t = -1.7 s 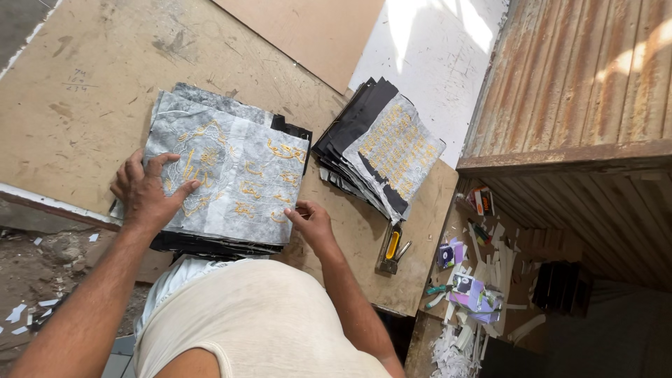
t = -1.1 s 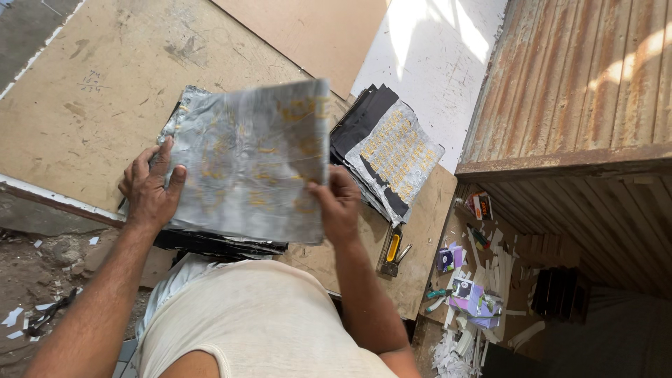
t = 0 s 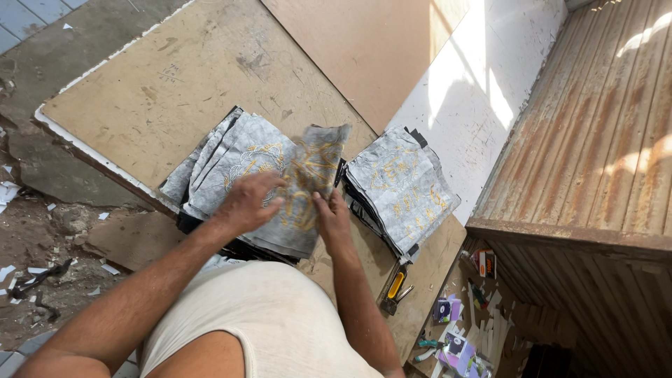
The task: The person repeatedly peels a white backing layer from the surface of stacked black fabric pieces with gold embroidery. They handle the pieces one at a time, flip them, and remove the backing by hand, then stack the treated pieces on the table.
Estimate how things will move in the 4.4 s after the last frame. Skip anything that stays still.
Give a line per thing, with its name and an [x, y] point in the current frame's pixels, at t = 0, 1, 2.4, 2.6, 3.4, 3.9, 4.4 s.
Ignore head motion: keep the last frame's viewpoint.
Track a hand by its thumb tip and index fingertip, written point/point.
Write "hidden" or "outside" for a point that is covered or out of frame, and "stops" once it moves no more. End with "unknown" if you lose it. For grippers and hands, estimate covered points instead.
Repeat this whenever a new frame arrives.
embroidered fabric with black-striped backing: [310, 189] [418, 200] stops
backed fabric with gold medallion and calligraphy: [244, 163] [244, 163] [540, 297] [569, 292] [378, 176] [300, 175] [323, 171]
left hand: [283, 202]/[284, 185] [230, 193]/[225, 163] [221, 181]/[212, 155] [225, 180]/[219, 154] [227, 182]/[232, 160] [230, 177]/[234, 165] [234, 177]/[235, 161]
right hand: [315, 193]/[310, 189] [321, 234]/[326, 226] [545, 303]/[557, 298] [542, 266]/[548, 261] [382, 185]/[386, 161] [339, 206]/[342, 195] [321, 171]/[321, 151]

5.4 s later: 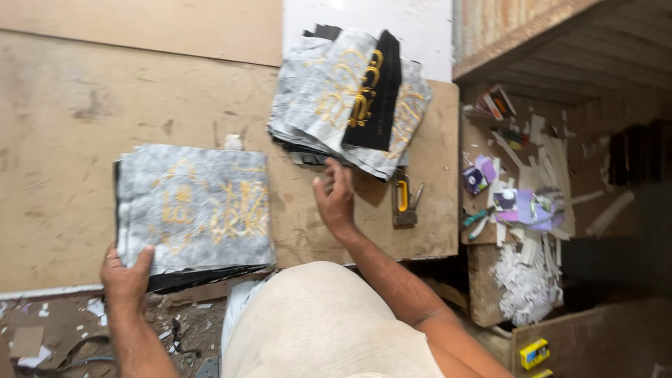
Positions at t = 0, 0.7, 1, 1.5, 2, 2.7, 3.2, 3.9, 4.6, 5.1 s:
embroidered fabric with pale-striped backing: hidden hidden hidden hidden [354, 119] [354, 119] [354, 119] [354, 119] [326, 124] [184, 187]
embroidered fabric with black-striped backing: [368, 103] [380, 105] [372, 102] [368, 110] [275, 145] [234, 202] [216, 207] [207, 215] stops
left hand: [151, 247]/[136, 238] [160, 242]/[148, 238] [157, 246]/[146, 245] [155, 244]/[143, 243] [149, 249]/[119, 241] [88, 277]/[134, 249] [275, 225]/[253, 199] [171, 239]/[130, 234] [176, 236]/[148, 227] [173, 240]/[124, 222]
right hand: [317, 182]/[328, 162] [318, 115]/[324, 89] [342, 111]/[346, 99] [402, 134]/[406, 130] [277, 165]/[273, 127] [264, 221]/[266, 205] [254, 223]/[257, 201] [318, 161]/[336, 148] [329, 130]/[329, 116] [235, 193]/[215, 162]

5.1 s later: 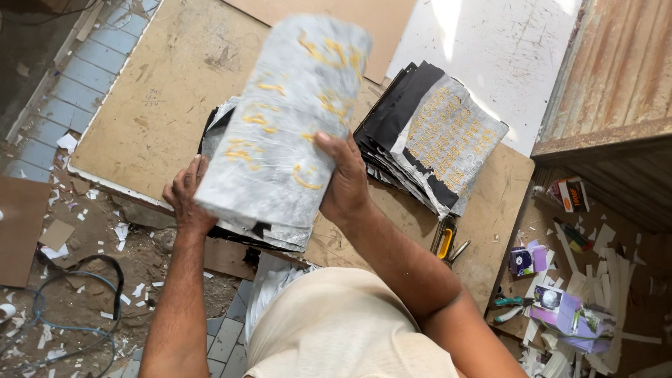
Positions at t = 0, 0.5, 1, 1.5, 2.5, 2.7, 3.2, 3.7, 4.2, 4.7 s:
embroidered fabric with pale-striped backing: [286, 121] [350, 170] [178, 133] [292, 155] [291, 160] [295, 156] [294, 157] [270, 167] stops
backed fabric with dense gold text: [446, 142] [446, 142] [446, 142] [446, 142] [446, 142] [446, 142] [446, 142] [446, 142] [446, 142] [452, 126]
left hand: [233, 182]/[203, 149] [230, 177]/[203, 149] [227, 177]/[201, 150] [227, 176]/[200, 148] [246, 187]/[226, 182] [249, 178]/[238, 175] [230, 156]/[214, 144] [201, 192]/[196, 174] [215, 189]/[220, 168] [224, 192]/[237, 170]
right hand: [325, 144]/[315, 115] [355, 187]/[356, 167] [181, 142]/[171, 117] [317, 186]/[319, 176] [323, 189]/[325, 178] [320, 188]/[322, 174] [313, 194]/[317, 180] [307, 190]/[327, 183] [469, 165]/[489, 175] [486, 146]/[485, 157]

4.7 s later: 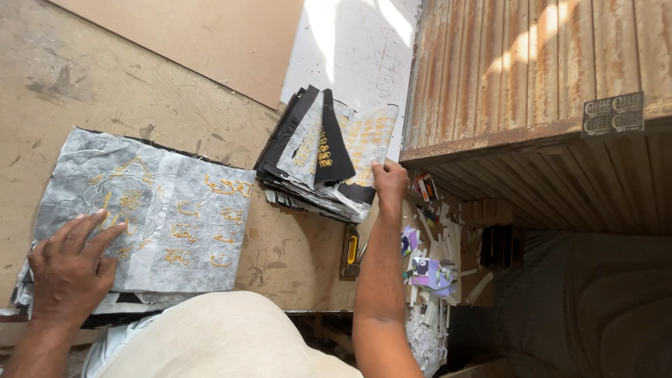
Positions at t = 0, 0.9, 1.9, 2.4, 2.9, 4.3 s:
backed fabric with dense gold text: [341, 147] [114, 110] [34, 145] [15, 172] [177, 227] [78, 299]
bundle of black fabric with partial backing: hidden hidden [275, 191] [275, 191] [275, 191] [311, 138]
left hand: [102, 264]/[118, 232] [108, 257]/[105, 248] [112, 218]/[90, 188] [115, 216]/[93, 184] [77, 234]/[62, 205] [75, 233]/[74, 182]
right hand: [376, 169]/[376, 178] [106, 126]/[100, 125] [56, 156]/outside [50, 189]/[9, 173] [227, 234]/[233, 241] [312, 166]/[330, 158]

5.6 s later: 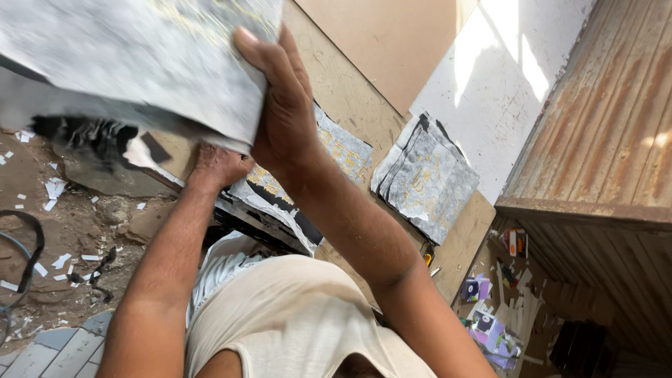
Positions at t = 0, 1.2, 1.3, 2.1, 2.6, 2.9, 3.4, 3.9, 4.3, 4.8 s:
bundle of black fabric with partial backing: [147, 63] [306, 170] [306, 170] [316, 172] [316, 172] [316, 172] [316, 172] hidden hidden hidden
bundle of embroidered fabric with layered white backing: [428, 181] [428, 181] [428, 181] [428, 181] [433, 180] [429, 179] [517, 190] [350, 135] [305, 173] [304, 167]
left hand: [259, 156]/[247, 129] [231, 112]/[231, 95] [268, 120]/[267, 96] [309, 210]/[313, 171] [310, 209]/[313, 170] [310, 203]/[308, 166] [293, 194]/[296, 163] [280, 192]/[288, 169] [250, 187]/[263, 171] [277, 174]/[289, 140]
right hand: [252, 54]/[240, 28] [328, 221]/[331, 214] [327, 221]/[330, 213] [436, 216]/[459, 221] [454, 215]/[450, 214] [444, 211]/[440, 212] [508, 216]/[520, 201] [405, 196]/[400, 164] [338, 225]/[346, 213] [336, 211]/[365, 215]

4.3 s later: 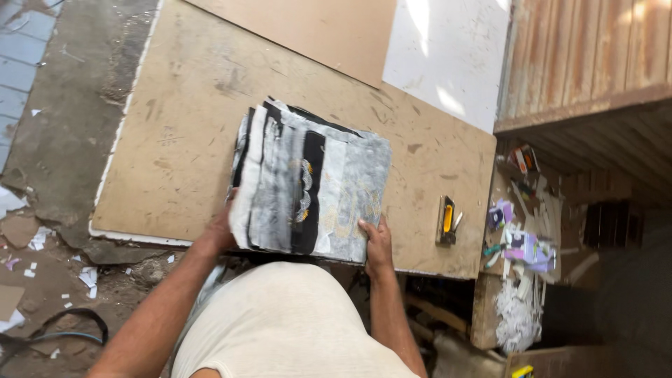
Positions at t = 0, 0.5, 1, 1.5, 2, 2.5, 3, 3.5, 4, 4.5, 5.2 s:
small white backing scrap: hidden hidden [274, 240] [283, 230] [276, 228] [269, 222] [330, 191] hidden hidden hidden hidden
white backing strip: hidden hidden hidden hidden hidden hidden [305, 244] [296, 238] [320, 233] [331, 229] [373, 242]
left hand: [269, 222]/[274, 202] [293, 209]/[290, 173] [265, 237]/[257, 188] [261, 246]/[247, 217] [274, 237]/[262, 234] [268, 237]/[256, 236] [268, 238]/[256, 235] [287, 239]/[294, 199] [296, 240]/[297, 194] [295, 247]/[306, 198] [308, 250]/[323, 195]
right hand: [361, 222]/[364, 207] [355, 213]/[383, 204] [282, 254]/[287, 240] [294, 240]/[300, 237] [280, 241]/[291, 230] [273, 221]/[282, 225] [328, 196]/[338, 189] [294, 242]/[301, 240] [307, 250]/[337, 226] [326, 223]/[327, 223] [390, 236]/[393, 233]

